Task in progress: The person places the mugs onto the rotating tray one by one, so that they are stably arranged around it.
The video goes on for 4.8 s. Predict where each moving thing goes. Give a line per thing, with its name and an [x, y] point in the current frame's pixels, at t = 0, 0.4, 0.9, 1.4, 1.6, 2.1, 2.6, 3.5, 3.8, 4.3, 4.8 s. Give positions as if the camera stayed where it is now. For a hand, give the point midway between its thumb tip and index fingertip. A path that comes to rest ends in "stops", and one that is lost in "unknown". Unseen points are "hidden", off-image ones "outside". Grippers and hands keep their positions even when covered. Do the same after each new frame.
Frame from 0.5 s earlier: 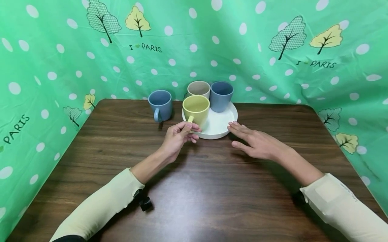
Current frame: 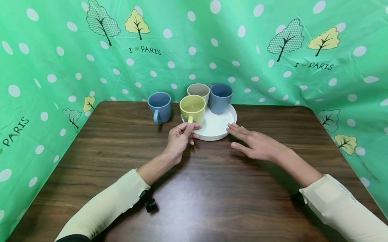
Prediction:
left hand: [202, 124] [210, 125] [209, 124] [209, 125] [208, 125] [201, 126] [186, 121] [168, 115] [163, 116] [160, 116] [164, 116]

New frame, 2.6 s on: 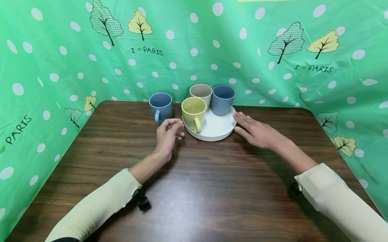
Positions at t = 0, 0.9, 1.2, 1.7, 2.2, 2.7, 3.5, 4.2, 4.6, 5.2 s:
left hand: [187, 122] [170, 115] [164, 116] [161, 116] [165, 116] stops

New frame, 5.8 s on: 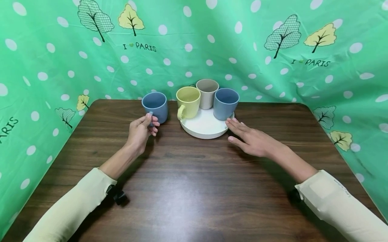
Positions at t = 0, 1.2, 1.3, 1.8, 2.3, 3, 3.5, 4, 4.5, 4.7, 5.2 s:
blue mug: [155, 108] [152, 116] [152, 117] [155, 120] [163, 121] [177, 118] [180, 114] [187, 112] [192, 110] [194, 111] [200, 113]
left hand: [159, 116] [154, 128] [154, 129] [155, 134] [161, 137] [175, 134] [179, 130] [186, 126] [192, 124] [194, 123] [200, 125]

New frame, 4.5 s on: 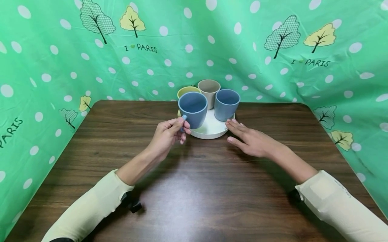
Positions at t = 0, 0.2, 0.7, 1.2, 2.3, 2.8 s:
blue mug: [193, 110] [195, 110] [200, 113] [203, 112] [207, 112] hidden
left hand: [192, 123] [195, 123] [201, 125] [205, 124] [211, 124] unknown

